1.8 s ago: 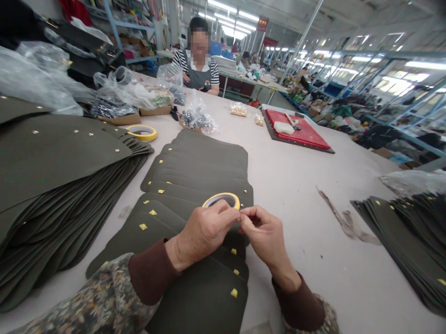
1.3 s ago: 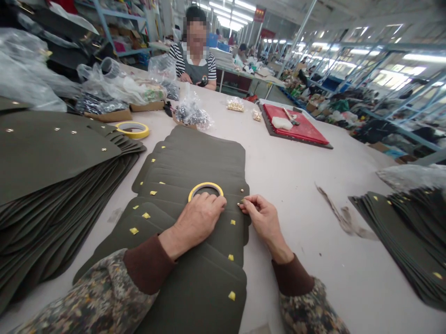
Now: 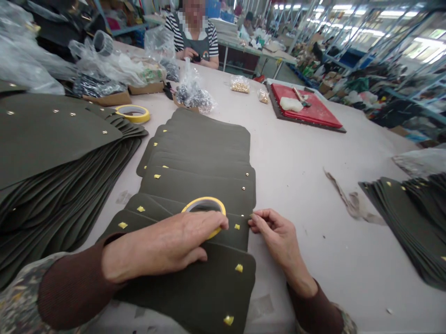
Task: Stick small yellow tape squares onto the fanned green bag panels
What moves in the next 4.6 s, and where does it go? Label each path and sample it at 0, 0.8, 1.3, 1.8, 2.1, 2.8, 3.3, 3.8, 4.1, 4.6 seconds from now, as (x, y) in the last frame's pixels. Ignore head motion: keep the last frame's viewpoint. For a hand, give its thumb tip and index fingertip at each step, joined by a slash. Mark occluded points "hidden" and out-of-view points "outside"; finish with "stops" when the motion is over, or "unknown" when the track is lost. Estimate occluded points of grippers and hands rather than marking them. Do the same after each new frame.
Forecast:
yellow tape roll: (204, 215) (206, 199) (205, 201) (208, 201) (210, 199) (218, 193) (215, 195) (213, 194) (210, 183) (214, 185)
small yellow tape square: (251, 217) (242, 221) hidden hidden hidden hidden (244, 225) stops
left hand: (204, 249)/(227, 231) (220, 221)/(227, 214) (221, 222)/(224, 217) (223, 219)/(228, 218) (223, 216)/(238, 198) (232, 210)/(235, 214) (226, 213)/(228, 217) (223, 213)/(227, 215) (223, 199)/(225, 200) (224, 199)/(227, 201)
right hand: (253, 216)/(252, 218) (245, 221)/(244, 226) (245, 220)/(245, 213) (242, 221)/(241, 224) (242, 224)/(240, 229) (247, 213)/(240, 215) (246, 200)/(247, 203) (245, 200)/(247, 197) (245, 203)/(243, 205) (250, 197)/(245, 195)

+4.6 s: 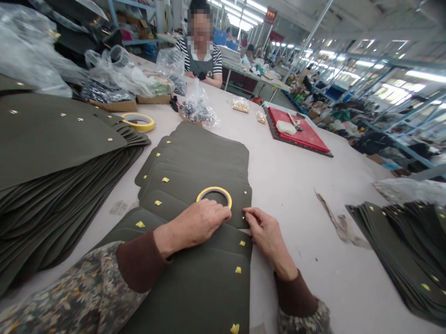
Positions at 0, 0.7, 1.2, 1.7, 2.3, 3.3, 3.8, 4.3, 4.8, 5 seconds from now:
yellow tape roll: (214, 201) (222, 210) (230, 211) (216, 201) (213, 198) (201, 174) (200, 174) (203, 188) (202, 201) (206, 199)
fanned green bag panels: (190, 229) (190, 229) (190, 229) (190, 229) (190, 229) (190, 229) (190, 229) (190, 229) (192, 216) (193, 216)
left hand: (224, 217)/(226, 219) (232, 227)/(235, 221) (238, 230)/(238, 236) (226, 220)/(227, 223) (224, 212)/(225, 213) (214, 184)/(214, 188) (211, 187)/(212, 191) (211, 203)/(214, 206) (208, 219)/(211, 223) (212, 218)/(218, 221)
right hand: (248, 215)/(243, 213) (245, 226)/(238, 227) (248, 218)/(248, 221) (245, 218)/(244, 224) (246, 219)/(242, 221) (247, 216)/(245, 205) (241, 207)/(235, 201) (245, 209)/(246, 198) (241, 193)/(245, 185) (246, 190)/(248, 185)

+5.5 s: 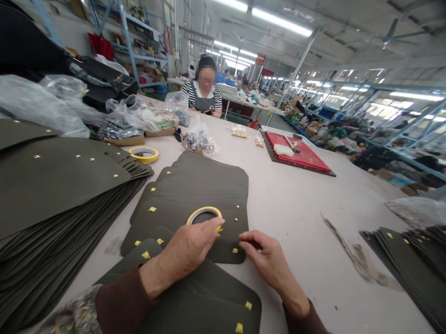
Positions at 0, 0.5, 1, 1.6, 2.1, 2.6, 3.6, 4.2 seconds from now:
yellow tape roll: (205, 221) (206, 221) (211, 230) (210, 220) (209, 217) (208, 220) stops
small yellow tape square: hidden hidden hidden hidden (245, 226) (236, 225) stops
left hand: (216, 236)/(224, 223) (216, 239)/(224, 225) (222, 249)/(231, 232) (220, 234)/(224, 240) (222, 238)/(224, 243) (217, 239)/(220, 241) stops
right hand: (242, 243)/(237, 241) (235, 249)/(231, 252) (238, 249)/(231, 244) (238, 237)/(230, 241) (246, 224)/(245, 229) (237, 228)/(236, 231) (236, 226)/(239, 226) (242, 233)/(241, 237)

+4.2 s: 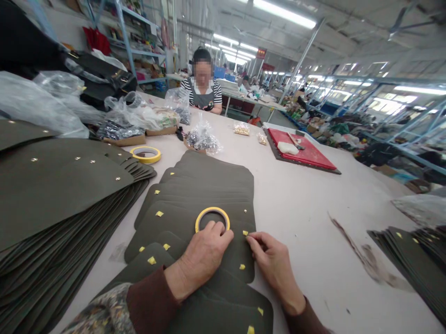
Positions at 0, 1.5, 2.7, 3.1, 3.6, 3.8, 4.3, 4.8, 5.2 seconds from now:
yellow tape roll: (213, 223) (205, 205) (219, 221) (218, 216) (218, 215) (221, 217) (219, 214) (220, 214) (221, 227)
fanned green bag panels: (195, 252) (195, 252) (195, 252) (195, 252) (195, 252) (195, 252) (193, 255) (193, 259) (194, 262)
small yellow tape square: (245, 233) (243, 247) (243, 247) (243, 247) (243, 247) (243, 247) (243, 247) (243, 247) hidden
small yellow tape square: hidden hidden hidden (255, 225) (251, 224) (251, 227) (260, 285) (259, 297) (265, 268)
left hand: (223, 240)/(227, 243) (218, 215)/(220, 220) (232, 235)/(233, 243) (233, 233)/(233, 237) (234, 230)/(236, 233) (231, 235)/(236, 236) (225, 233)/(236, 229) (227, 235)/(237, 230) (233, 252)/(239, 244)
right hand: (251, 237)/(249, 241) (243, 245)/(241, 249) (246, 238)/(241, 242) (256, 222)/(254, 224) (253, 226)/(251, 222) (254, 228)/(253, 223) (264, 320)/(258, 289) outside/(256, 300) (265, 277)/(262, 266)

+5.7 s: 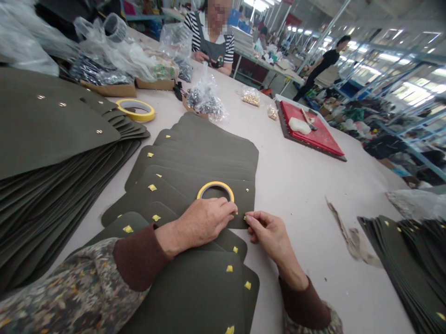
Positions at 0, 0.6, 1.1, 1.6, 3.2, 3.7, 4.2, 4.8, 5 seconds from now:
yellow tape roll: (215, 196) (215, 196) (215, 196) (215, 196) hidden (221, 193) (219, 198) (229, 191) (215, 186)
right hand: (246, 216)/(245, 218) (255, 213)/(254, 213) (250, 220)/(246, 221) (251, 219)/(248, 217) (243, 217)/(239, 216) (249, 217)/(243, 216) (246, 213)/(238, 215) (252, 197)/(250, 201) (251, 202)/(249, 205)

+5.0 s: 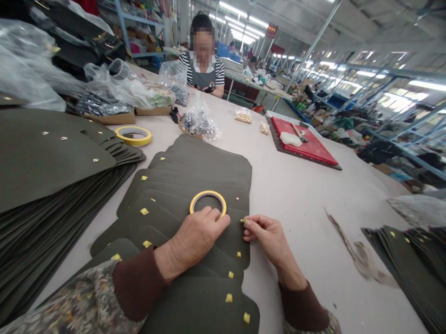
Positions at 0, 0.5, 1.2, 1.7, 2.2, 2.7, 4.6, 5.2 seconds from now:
yellow tape roll: (208, 206) (208, 205) (202, 192) (210, 205) (214, 211) (214, 213) (216, 210) (210, 210)
left hand: (219, 224)/(221, 226) (219, 223)/(220, 226) (216, 211)/(217, 213) (222, 221)/(234, 205) (226, 229)/(231, 225) (225, 231)/(225, 235) (225, 229)/(237, 215) (224, 225)/(232, 221)
right hand: (245, 220)/(244, 224) (241, 220)/(240, 223) (242, 220)/(239, 224) (246, 225)/(243, 217) (238, 229)/(231, 232) (240, 221)/(241, 225) (240, 228)/(233, 220) (237, 228)/(230, 229)

